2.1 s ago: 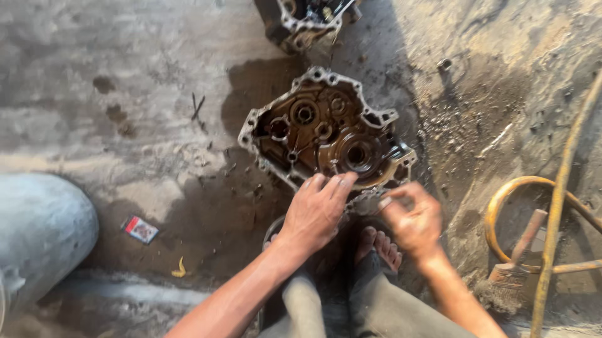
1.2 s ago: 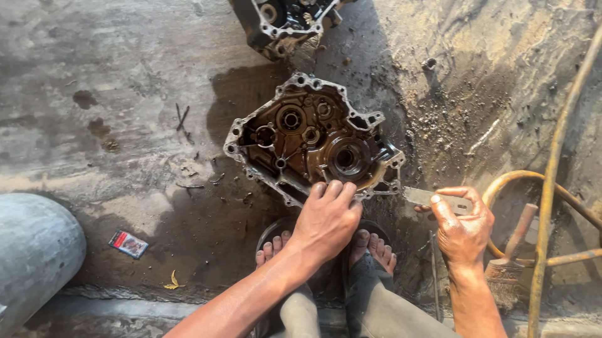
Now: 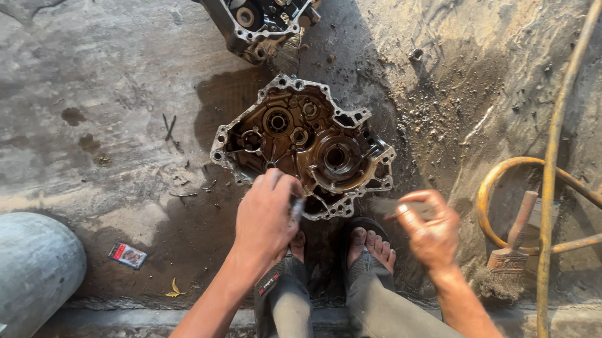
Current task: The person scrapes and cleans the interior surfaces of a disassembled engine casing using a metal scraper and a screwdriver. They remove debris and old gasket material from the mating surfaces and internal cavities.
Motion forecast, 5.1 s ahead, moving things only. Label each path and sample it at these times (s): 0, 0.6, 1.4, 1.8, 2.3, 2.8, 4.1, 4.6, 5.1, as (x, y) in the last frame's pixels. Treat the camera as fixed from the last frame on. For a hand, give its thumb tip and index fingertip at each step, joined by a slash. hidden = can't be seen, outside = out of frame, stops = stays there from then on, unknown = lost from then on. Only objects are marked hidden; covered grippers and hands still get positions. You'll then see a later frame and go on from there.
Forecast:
engine casing half with oily brown interior: (301, 146) (301, 146) (301, 146) (301, 146) (308, 147) (311, 146) (319, 140) stops
flat metal scraper blade: (403, 207) (371, 203) (373, 212) (345, 205) (334, 207) (337, 206) (337, 220) (350, 214) (337, 202)
left hand: (295, 206)/(295, 192) (300, 208)/(311, 191) (301, 203)/(306, 193) (292, 201)/(292, 182) (250, 181)/(236, 171) (251, 171)/(237, 162) (258, 163)/(237, 149) (255, 164)/(241, 152) (253, 165)/(240, 151)
right hand: (399, 209)/(401, 203) (370, 202)/(369, 198) (374, 213)/(371, 207) (351, 214)/(345, 199) (343, 223)/(329, 199) (340, 217)/(335, 195) (337, 235)/(332, 208) (350, 221)/(341, 208) (338, 210)/(332, 190)

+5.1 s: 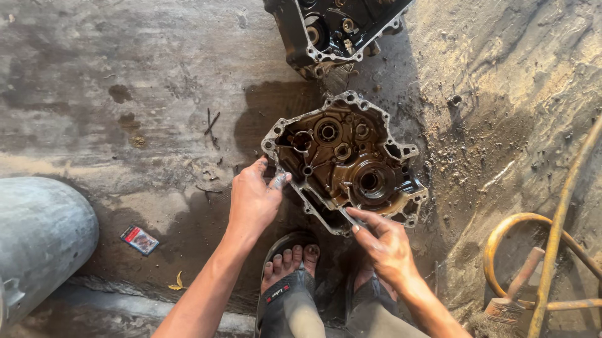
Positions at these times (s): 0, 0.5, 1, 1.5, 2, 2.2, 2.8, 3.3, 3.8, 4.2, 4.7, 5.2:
flat metal scraper blade: (358, 223) (362, 229) (394, 233) (395, 241) (397, 243) (395, 244) (394, 246) (394, 246) (392, 247) (402, 245) (403, 247) (378, 252)
left hand: (286, 176)/(275, 160) (286, 172)/(278, 156) (318, 206)/(327, 194) (353, 219)/(353, 216) (350, 212)/(348, 211) (350, 214)/(345, 210) (354, 216)/(346, 209) (349, 216)/(344, 211) (345, 214)/(344, 208) (349, 214)/(346, 206) (332, 218)/(346, 196) (311, 200)/(309, 164)
right hand: (358, 232)/(353, 212) (361, 236)/(353, 218) (395, 239)/(389, 219) (399, 254)/(390, 231) (399, 255)/(391, 233) (398, 256)/(389, 234) (396, 258)/(387, 236) (397, 258)/(389, 236) (394, 259)/(387, 238) (402, 256)/(400, 232) (405, 238)/(409, 215) (373, 267)/(375, 240)

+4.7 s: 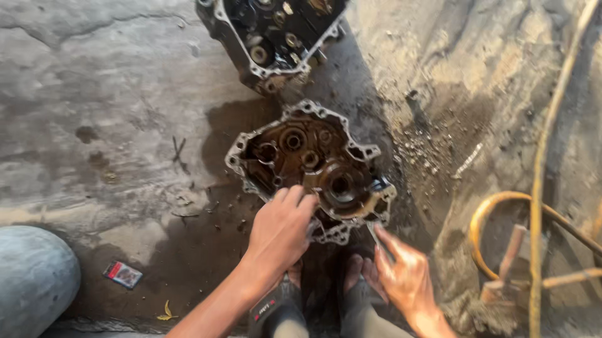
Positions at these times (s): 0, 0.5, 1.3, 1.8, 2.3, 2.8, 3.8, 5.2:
engine casing half with oily brown interior: (312, 169) (322, 164) (319, 167) (320, 167) (318, 165) (320, 165) (339, 164) (367, 166)
flat metal scraper blade: (382, 243) (359, 251) (350, 246) (335, 235) (346, 243) (337, 220) (364, 183) (354, 175)
left hand: (306, 223)/(316, 200) (283, 207)/(274, 172) (283, 206)/(286, 195) (285, 207)/(289, 196) (281, 205)/(286, 193) (281, 207)/(287, 193) (295, 160)/(280, 154) (320, 146)/(314, 137)
right hand: (382, 234)/(384, 211) (355, 267)/(354, 240) (347, 257)/(344, 230) (335, 247)/(333, 219) (338, 249)/(336, 221) (335, 230)/(333, 202) (365, 184)/(362, 173) (353, 182)/(356, 170)

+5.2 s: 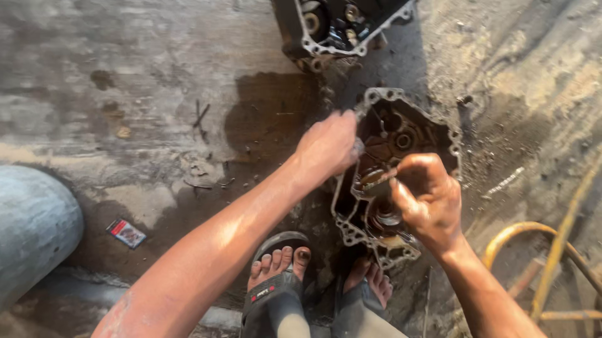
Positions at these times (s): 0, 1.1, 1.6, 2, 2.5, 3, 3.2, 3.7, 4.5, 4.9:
flat metal scraper blade: (386, 185) (379, 182) (370, 203) (368, 206) (378, 187) (398, 183) (386, 194) (381, 206) (382, 197) (366, 214)
right hand: (383, 192)/(388, 180) (375, 200)/(382, 185) (374, 198)/(381, 183) (374, 200)/(381, 190) (373, 199)/(383, 186) (398, 191)/(408, 183) (389, 202)/(396, 188) (372, 212)/(375, 197) (379, 198)/(382, 183) (368, 218)/(367, 205)

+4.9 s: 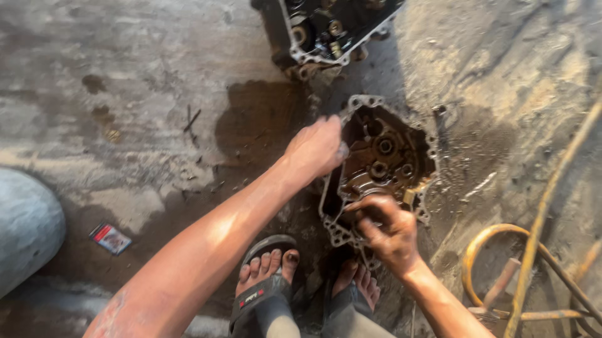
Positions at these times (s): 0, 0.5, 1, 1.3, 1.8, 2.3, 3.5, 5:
flat metal scraper blade: (357, 213) (372, 196) (355, 207) (375, 197) (401, 207) (420, 231) (417, 234) (418, 227)
left hand: (340, 144)/(332, 131) (340, 147)/(331, 129) (339, 147)/(331, 131) (341, 146)/(334, 131) (347, 147)/(332, 124) (332, 218)/(330, 213) (333, 219)/(330, 204) (330, 194)/(319, 189)
right hand: (359, 217)/(358, 204) (379, 199)/(387, 189) (361, 206)/(365, 195) (376, 201)/(383, 191) (412, 207)/(424, 197) (423, 232)/(435, 220) (420, 234)/(430, 222) (426, 226)/(437, 216)

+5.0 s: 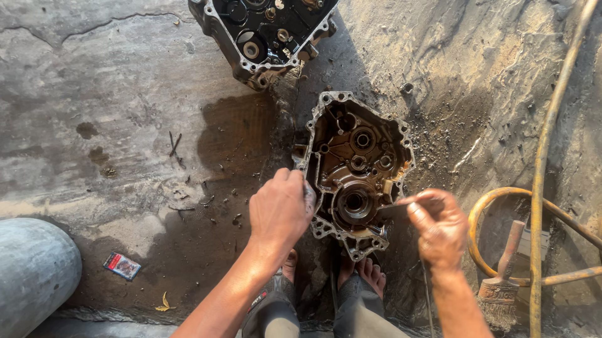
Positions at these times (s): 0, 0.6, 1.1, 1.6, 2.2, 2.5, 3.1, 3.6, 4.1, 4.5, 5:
flat metal scraper blade: (404, 208) (424, 153) (430, 160) (420, 206) (373, 124) (349, 79) (324, 82) (356, 78) (447, 181) (447, 199) (452, 218)
left hand: (308, 189)/(298, 186) (291, 202)/(292, 178) (301, 191)/(294, 181) (304, 173)/(287, 155) (330, 161)/(301, 122) (325, 159)/(301, 122) (319, 159)/(300, 120) (322, 160)/(301, 123) (337, 130)/(310, 105) (327, 108)/(321, 106) (326, 101)/(314, 102)
right hand: (413, 206)/(421, 194) (421, 154)/(423, 144) (441, 157)/(443, 145) (426, 205)/(430, 192) (380, 113)/(379, 105) (352, 68)/(348, 61) (320, 65)/(317, 56) (359, 62)/(356, 57) (455, 173)/(455, 162) (457, 195)/(456, 183) (459, 215)/(459, 205)

